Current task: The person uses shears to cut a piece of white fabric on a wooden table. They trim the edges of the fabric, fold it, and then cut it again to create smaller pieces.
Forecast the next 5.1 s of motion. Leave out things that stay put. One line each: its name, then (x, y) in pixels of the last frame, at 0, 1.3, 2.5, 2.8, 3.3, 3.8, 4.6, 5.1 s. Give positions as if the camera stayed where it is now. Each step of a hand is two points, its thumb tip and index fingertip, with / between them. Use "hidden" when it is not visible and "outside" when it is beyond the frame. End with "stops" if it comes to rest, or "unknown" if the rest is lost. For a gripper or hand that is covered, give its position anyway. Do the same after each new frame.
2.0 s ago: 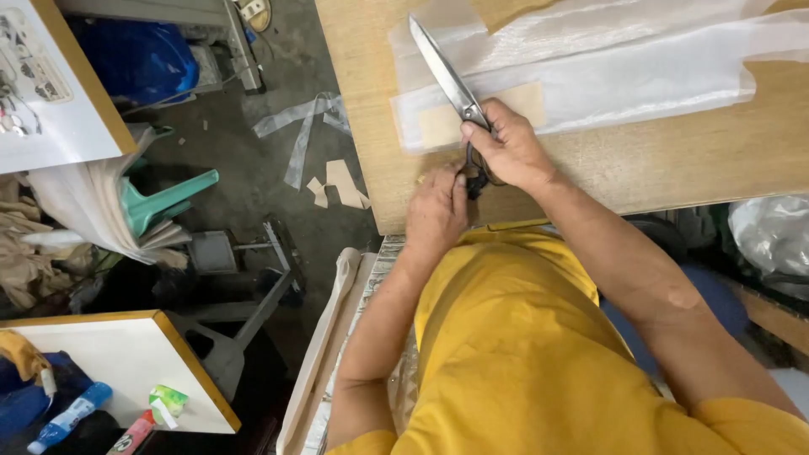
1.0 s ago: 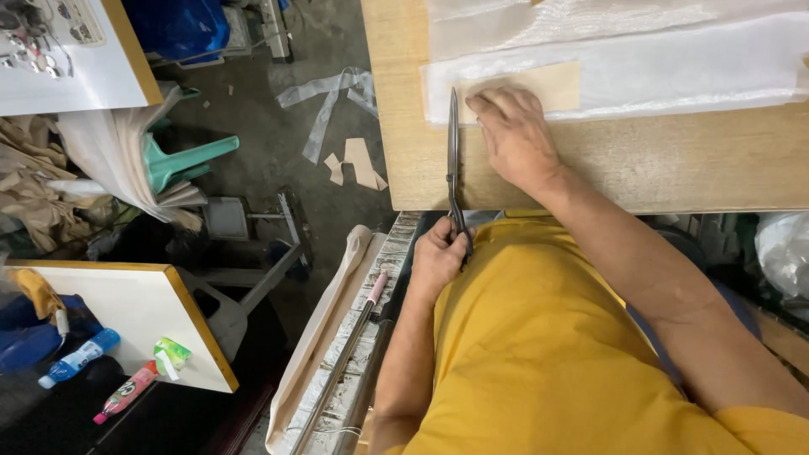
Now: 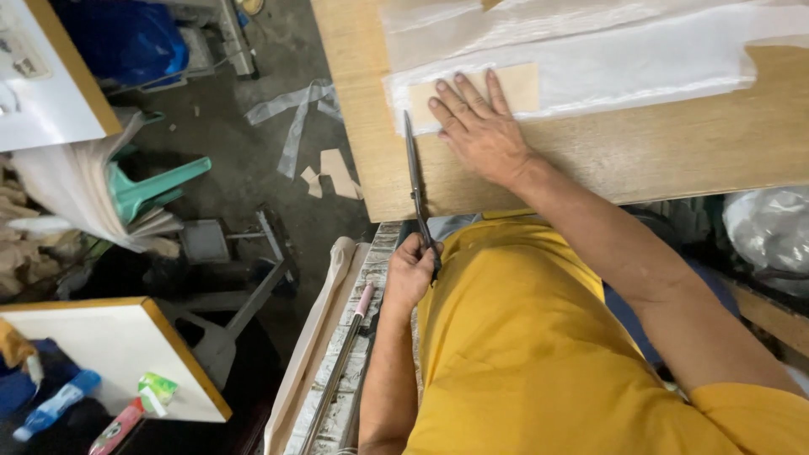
large metal shears with black handles: (416, 192) (420, 191) (342, 154) (312, 113) (332, 94) (338, 100) (338, 104) (349, 103)
left hand: (438, 246)/(421, 260) (432, 247)/(442, 239) (313, 210)/(304, 199) (263, 144)/(261, 131) (278, 118)/(282, 121) (293, 131)/(300, 112) (283, 130)/(293, 135) (291, 129)/(307, 133)
right hand: (437, 140)/(427, 99) (435, 138)/(426, 105) (434, 129)/(428, 94) (438, 124)/(431, 94) (448, 126)/(426, 97) (435, 128)/(428, 96) (460, 111)/(472, 77) (454, 96)/(503, 80)

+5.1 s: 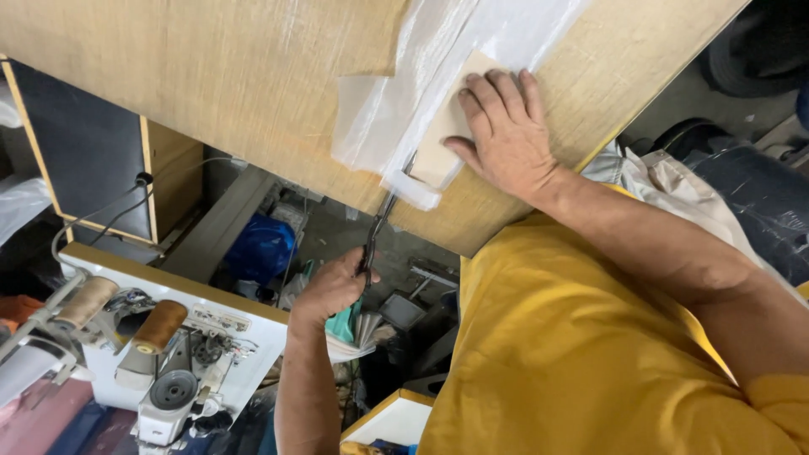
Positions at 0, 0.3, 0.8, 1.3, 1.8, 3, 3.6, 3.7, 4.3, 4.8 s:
large metal shears with black handles: (383, 212) (378, 222) (383, 211) (390, 201) (396, 201) (435, 143) (382, 232) (378, 284) (581, 223) (568, 97)
left hand: (366, 273)/(379, 257) (372, 276)/(376, 255) (368, 271)/(376, 261) (376, 256)/(387, 244) (389, 237)/(400, 225) (404, 213)/(419, 224) (373, 311)/(363, 315) (378, 347)/(368, 353) (607, 251)/(581, 251) (669, 157)/(655, 130)
right hand: (441, 142)/(465, 87) (437, 145)/(464, 92) (438, 145)/(467, 91) (438, 149)/(466, 92) (440, 148)/(466, 90) (440, 150)/(464, 95) (487, 131)/(464, 95) (484, 129)/(468, 89) (483, 117)/(477, 108) (505, 103)/(495, 94)

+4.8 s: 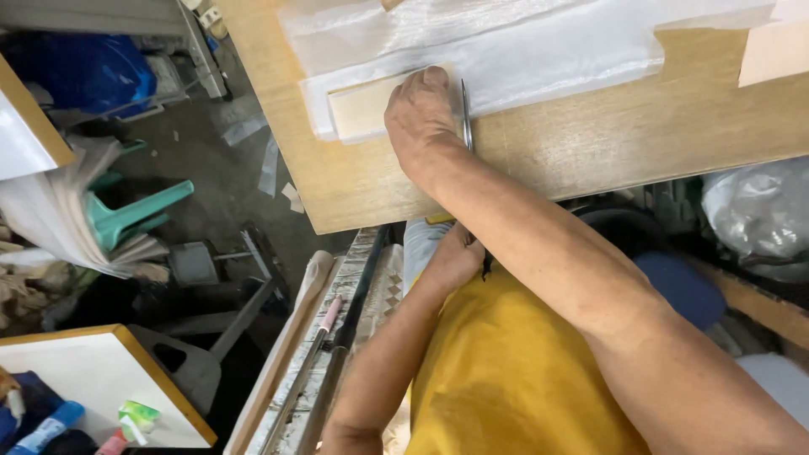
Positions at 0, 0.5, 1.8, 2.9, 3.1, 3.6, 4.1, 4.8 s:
large metal shears with black handles: (468, 136) (465, 129) (427, 232) (268, 59) stops
large sheer white fabric: (499, 44) (499, 44) (499, 44) (499, 44) (499, 44) (502, 32) (630, 12) (612, 8)
beige rectangle with white fabric backing: (382, 105) (382, 105) (402, 103) (408, 131) (409, 129) (405, 132) (420, 123) (412, 111)
left hand: (489, 235)/(493, 218) (488, 235)/(495, 232) (425, 297)/(425, 293) (293, 131)/(273, 120) (294, 132)/(274, 124) (410, 165)/(393, 133) (408, 153)/(405, 119) (378, 88)/(370, 57)
right hand: (429, 113)/(427, 105) (431, 112)/(429, 106) (450, 108)/(424, 80) (432, 146)/(434, 119) (432, 148)/(434, 120) (433, 118)/(438, 79) (571, 28)/outside (436, 154)/(416, 105)

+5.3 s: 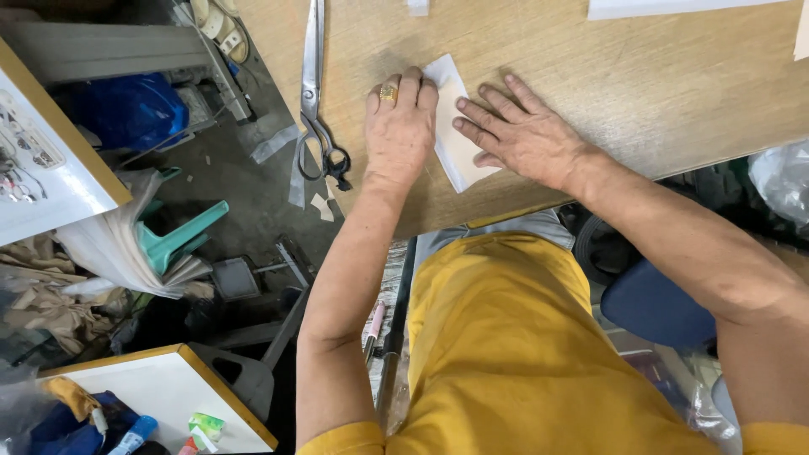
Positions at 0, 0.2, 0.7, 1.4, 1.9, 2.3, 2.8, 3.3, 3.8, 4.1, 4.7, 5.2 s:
left hand: (420, 95)/(426, 83) (419, 98)/(427, 72) (432, 84)/(430, 80) (433, 82)/(426, 79) (432, 81)/(424, 77) (446, 148)/(438, 121) (452, 160)/(437, 123) (454, 161)/(437, 123) (468, 193)/(455, 172) (461, 185)/(455, 179) (442, 194)/(433, 172) (343, 162)/(328, 163)
right hand: (477, 164)/(453, 120) (478, 164)/(452, 120) (476, 163)/(451, 119) (475, 163)/(452, 117) (471, 163)/(452, 118) (472, 168)/(452, 119) (467, 149)/(447, 98) (466, 162)/(448, 98) (467, 161)/(449, 98) (469, 159)/(452, 98) (470, 168)/(447, 95) (468, 168)/(446, 93)

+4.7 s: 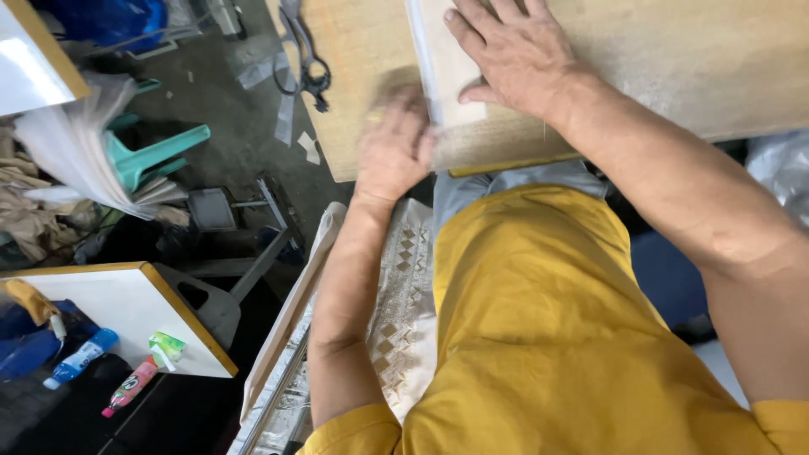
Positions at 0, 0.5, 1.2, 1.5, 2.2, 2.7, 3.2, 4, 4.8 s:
large metal shears with black handles: (295, 25) (298, 8) (413, 210) (432, 204) (449, 193) (455, 180) (453, 166) (447, 145) (441, 121)
left hand: (425, 127)/(419, 101) (323, 76)/(306, 74) (432, 256)/(415, 254) (440, 257)/(420, 246) (463, 245)/(455, 243) (471, 238)/(474, 230) (472, 228)/(473, 217) (461, 209)/(471, 200) (458, 184)/(467, 171)

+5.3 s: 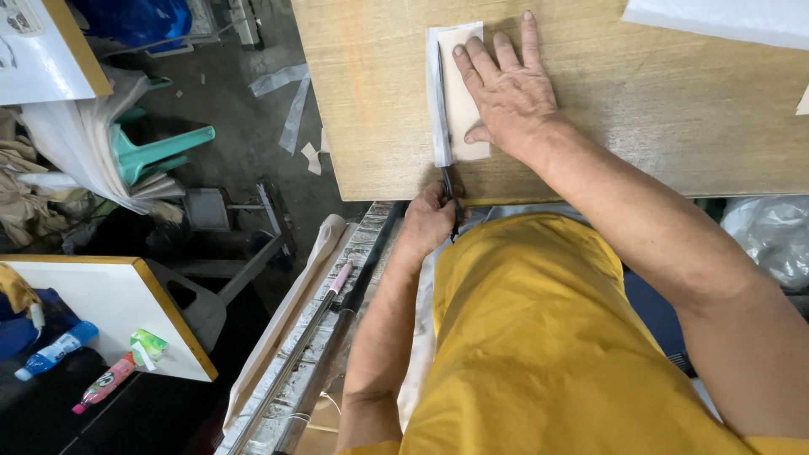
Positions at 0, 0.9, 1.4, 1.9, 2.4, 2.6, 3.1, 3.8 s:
large metal shears with black handles: (446, 142) (369, 173) (367, 115) (354, 85) stops
plain beige rectangular piece: (804, 104) (804, 104) (804, 104) (804, 104) (804, 104) (804, 104) outside (745, 130)
narrow white fabric offcut: (435, 99) (309, 137) hidden hidden hidden hidden hidden hidden
left hand: (453, 205)/(463, 197) (415, 200)/(414, 189) (386, 174)/(371, 172) (383, 136)/(366, 134) (443, 61)/(445, 20) (442, 64)/(444, 22) (500, 116)/(509, 79) (741, 138)/(715, 147)
right hand: (461, 141)/(456, 47) (463, 140)/(456, 45) (461, 140)/(459, 49) (461, 139)/(461, 53) (452, 155)/(461, 54) (458, 152)/(480, 61) (746, 128)/(804, 120) (768, 174)/(784, 164)

